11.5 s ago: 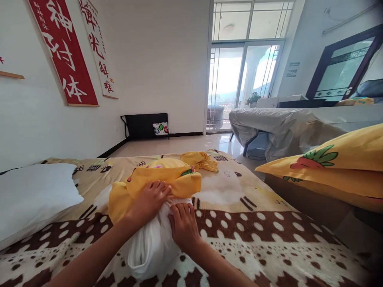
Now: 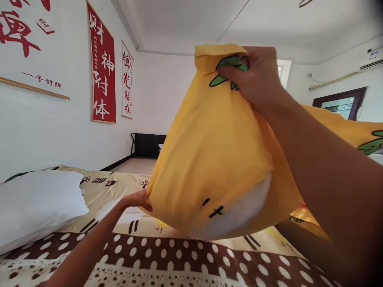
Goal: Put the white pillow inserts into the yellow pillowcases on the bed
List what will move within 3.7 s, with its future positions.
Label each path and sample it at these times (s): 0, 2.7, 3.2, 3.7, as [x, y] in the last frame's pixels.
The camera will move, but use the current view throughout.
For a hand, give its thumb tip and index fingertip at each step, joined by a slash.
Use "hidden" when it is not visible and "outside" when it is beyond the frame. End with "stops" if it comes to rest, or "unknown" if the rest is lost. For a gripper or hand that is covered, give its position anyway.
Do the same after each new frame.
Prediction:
white pillow insert: [230, 203] [170, 217] stops
yellow carrot-print pillowcase: [218, 151] [165, 239] [163, 246] [172, 244]
right hand: [219, 72]/[221, 74] [228, 203]/[230, 205] [234, 242]/[231, 247] [228, 222]/[225, 219]

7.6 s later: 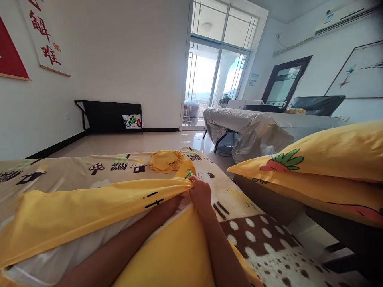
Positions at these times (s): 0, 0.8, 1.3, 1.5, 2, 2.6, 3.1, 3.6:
white pillow insert: [90, 247] [94, 252] [91, 253] [92, 250] [91, 262] [96, 256] [101, 259] [99, 256]
yellow carrot-print pillowcase: [126, 223] [114, 226] [116, 226] [117, 222] [116, 227] [111, 225] [118, 226] [116, 225]
left hand: [186, 197]/[187, 189] [190, 227]/[198, 228] [194, 228]/[203, 229] [192, 224]/[197, 225] [191, 219]/[197, 210] [190, 221]/[199, 207] [186, 229]/[192, 223] [187, 222]/[192, 211]
right hand: [194, 187]/[187, 181] [200, 195]/[191, 194] [196, 196]/[185, 186] [200, 194]/[191, 185] [197, 190]/[188, 185] [189, 188]/[190, 181] [190, 188]/[186, 181] [190, 186]/[186, 179]

